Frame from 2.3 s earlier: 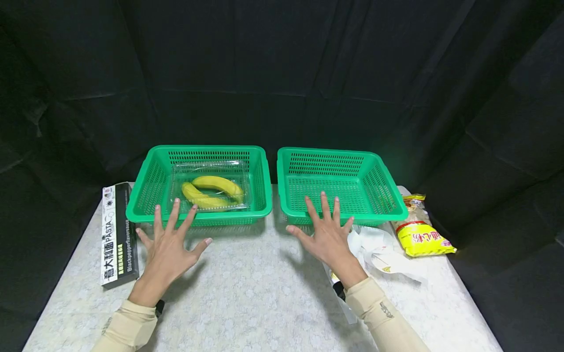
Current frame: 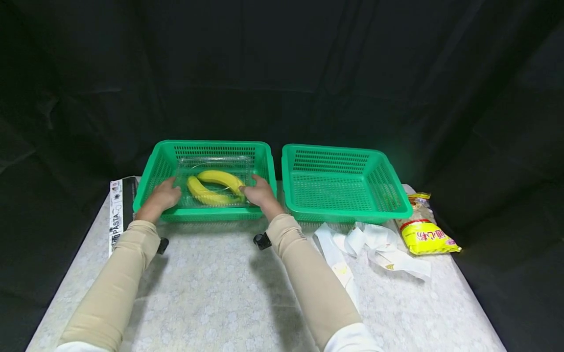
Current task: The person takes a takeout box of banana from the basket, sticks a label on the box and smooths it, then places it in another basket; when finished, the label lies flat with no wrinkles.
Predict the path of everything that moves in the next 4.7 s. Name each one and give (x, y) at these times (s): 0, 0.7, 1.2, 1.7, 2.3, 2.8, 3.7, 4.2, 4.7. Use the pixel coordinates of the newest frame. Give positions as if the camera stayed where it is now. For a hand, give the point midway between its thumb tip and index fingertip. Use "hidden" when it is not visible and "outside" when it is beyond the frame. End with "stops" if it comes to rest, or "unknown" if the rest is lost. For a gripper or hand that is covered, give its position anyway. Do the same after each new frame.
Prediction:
clear plastic box of bananas: (213, 182) (226, 165) (243, 216) (251, 262) (254, 251) stops
left hand: (192, 179) (197, 162) (208, 215) (223, 260) (229, 248) (228, 247) (228, 246) (228, 246) (268, 260)
right hand: (259, 179) (275, 167) (304, 219) (305, 262) (307, 248) unknown

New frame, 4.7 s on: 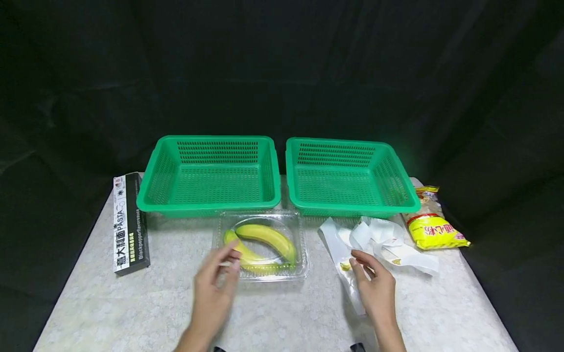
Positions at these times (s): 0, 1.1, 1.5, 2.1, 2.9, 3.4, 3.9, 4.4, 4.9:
white banana label sticker: (347, 270) (347, 270) (348, 272) (347, 272) (359, 248) (323, 231) (266, 218) (257, 227) (258, 230)
left hand: (273, 257) (363, 312) (363, 313) (364, 314) (365, 313) (360, 310) (262, 252) (234, 237) (235, 237)
right hand: (355, 251) (361, 277) (361, 278) (362, 279) (369, 247) (335, 228) (286, 221) (275, 230) (271, 235)

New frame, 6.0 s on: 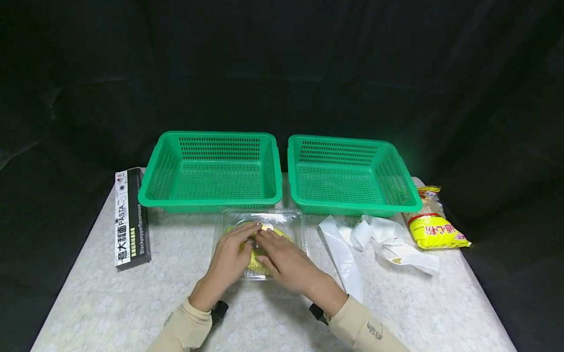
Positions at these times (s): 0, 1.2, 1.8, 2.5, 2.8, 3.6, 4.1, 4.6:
clear plastic box of bananas: (260, 244) (260, 244) (260, 244) (260, 244) (260, 244) (261, 244) (260, 245) (282, 250)
white banana label sticker: (265, 232) (266, 233) (264, 234) (264, 234) (264, 234) (264, 234) (265, 235) (286, 245)
left hand: (267, 229) (272, 227) (272, 227) (277, 232) (278, 233) (229, 235) (232, 238) (247, 249)
right hand: (268, 243) (271, 258) (275, 249) (278, 254) (280, 253) (314, 239) (315, 241) (344, 251)

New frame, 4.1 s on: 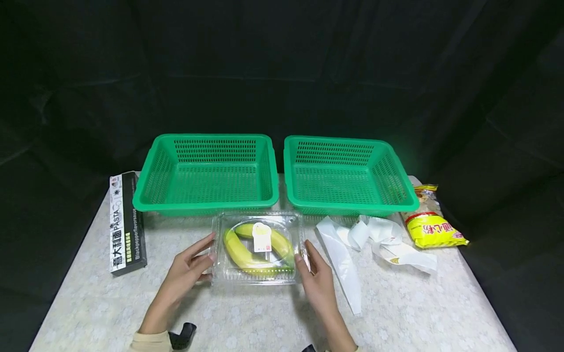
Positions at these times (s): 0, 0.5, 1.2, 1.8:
clear plastic box of bananas: (257, 247) (278, 253) (341, 165) hidden
white banana label sticker: (262, 238) (283, 248) (347, 157) hidden
left hand: (229, 241) (244, 252) (310, 165) unknown
right hand: (312, 243) (341, 253) (397, 170) unknown

